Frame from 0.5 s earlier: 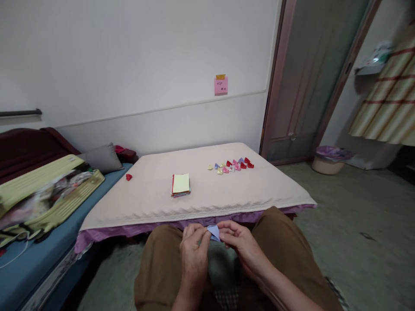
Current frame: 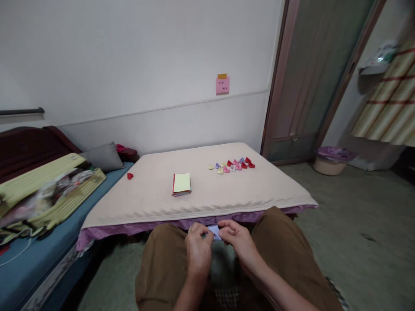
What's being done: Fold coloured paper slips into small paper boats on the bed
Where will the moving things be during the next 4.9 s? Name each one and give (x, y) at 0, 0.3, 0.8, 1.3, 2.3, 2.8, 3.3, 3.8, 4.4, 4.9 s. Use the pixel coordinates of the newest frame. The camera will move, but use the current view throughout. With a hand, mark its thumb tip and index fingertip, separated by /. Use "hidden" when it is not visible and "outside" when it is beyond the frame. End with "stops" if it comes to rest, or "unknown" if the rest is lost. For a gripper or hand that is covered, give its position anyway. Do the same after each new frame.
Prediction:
left hand: (209, 232)/(212, 238) (209, 231)/(213, 236) (210, 234)/(216, 237) (212, 235)/(217, 236) (211, 236)/(218, 234) (211, 235)/(218, 233) (212, 236)/(217, 232) (209, 237)/(210, 222) (204, 235)/(205, 224) (206, 232)/(205, 221)
right hand: (219, 230)/(219, 225) (219, 230)/(219, 226) (219, 238)/(212, 232) (219, 237)/(213, 233) (225, 231)/(219, 232) (221, 232)/(216, 231) (218, 233)/(213, 232) (219, 233)/(214, 231) (217, 236)/(213, 234) (217, 236)/(212, 238)

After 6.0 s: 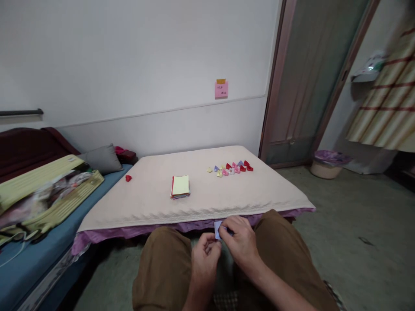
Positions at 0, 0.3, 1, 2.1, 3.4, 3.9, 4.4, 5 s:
lavender-blue paper boat: (218, 231) (215, 231) (211, 232) (216, 242) (212, 235) (215, 230) (218, 211) (213, 195)
left hand: (221, 241)/(219, 237) (216, 238)/(218, 247) (210, 237)/(210, 244) (215, 239)/(212, 245) (211, 232)/(211, 238) (205, 230)/(204, 221) (207, 211)/(208, 210) (209, 193)/(211, 198)
right hand: (224, 224)/(223, 234) (221, 228)/(221, 238) (215, 235)/(214, 243) (218, 238)/(216, 229) (221, 232)/(218, 235) (222, 230)/(222, 237) (225, 209)/(224, 214) (216, 198)/(215, 200)

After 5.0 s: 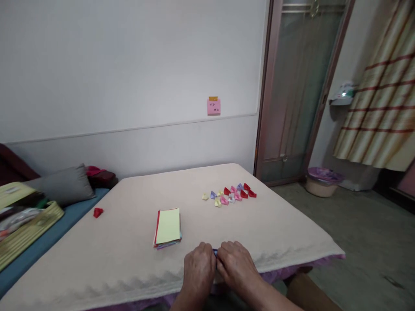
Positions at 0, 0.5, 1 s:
lavender-blue paper boat: (215, 252) (210, 209) (207, 203)
left hand: (210, 251)/(212, 257) (206, 263)/(206, 254) (209, 269)/(209, 254)
right hand: (221, 260)/(219, 262) (214, 207)/(216, 209) (213, 199)/(217, 203)

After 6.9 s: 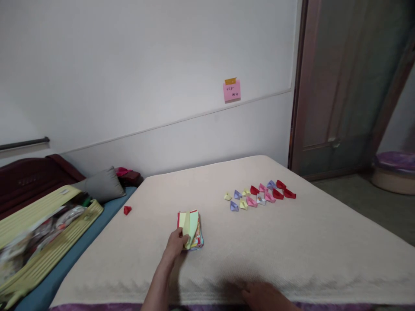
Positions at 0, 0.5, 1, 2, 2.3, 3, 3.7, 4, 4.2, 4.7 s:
pale yellow paper sheet: (186, 227) (186, 221) (235, 242) (236, 237) (241, 251) (239, 247) stops
left hand: (189, 231)/(188, 228) (185, 224)/(188, 224) (224, 243)/(229, 241) (222, 243)/(222, 246) (224, 249)/(226, 252) (221, 246)/(220, 237) (227, 244)/(217, 227) (224, 244)/(222, 236) stops

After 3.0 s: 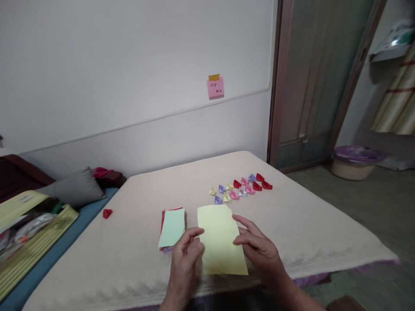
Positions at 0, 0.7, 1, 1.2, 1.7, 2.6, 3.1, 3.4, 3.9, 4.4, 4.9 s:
pale yellow paper sheet: (220, 239) (221, 238) (220, 242) (220, 241) (220, 241) (222, 241) (219, 233) (222, 230) (220, 244) (223, 248) (221, 248)
left hand: (203, 241)/(202, 232) (208, 238)/(200, 222) (206, 238)/(205, 231) (207, 238)/(207, 233) (204, 237)/(205, 230) (208, 245)/(213, 239) (207, 245)/(210, 240) (213, 246)/(216, 240) (210, 242)/(210, 242) (211, 240)/(205, 245) (212, 239)/(203, 240)
right hand: (240, 240)/(235, 248) (232, 236)/(230, 234) (232, 235)/(233, 240) (233, 235)/(230, 238) (233, 235)/(230, 237) (234, 233)/(233, 239) (232, 244)/(227, 240) (234, 239)/(227, 238) (233, 241)/(235, 248) (234, 242)/(246, 251) (234, 243)/(245, 250)

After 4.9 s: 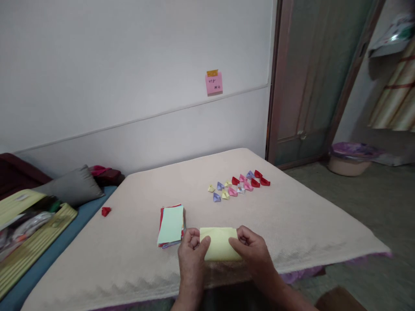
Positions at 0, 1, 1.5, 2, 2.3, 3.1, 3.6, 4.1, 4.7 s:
pale yellow paper sheet: (219, 244) (215, 248) (219, 264) (219, 244) (218, 242) (219, 241) (231, 252) stops
left hand: (210, 234)/(201, 236) (204, 232)/(191, 221) (211, 238)/(200, 222) (218, 245)/(208, 227) (209, 240)/(211, 235) (212, 244)/(209, 224) (220, 253)/(221, 231) (220, 253)/(221, 232) (223, 257)/(222, 228)
right hand: (231, 239)/(243, 245) (227, 250)/(223, 229) (237, 274)/(213, 253) (233, 258)/(214, 232) (229, 257)/(215, 231) (226, 247)/(220, 221) (233, 229)/(243, 241) (234, 229)/(240, 240) (235, 227)/(239, 237)

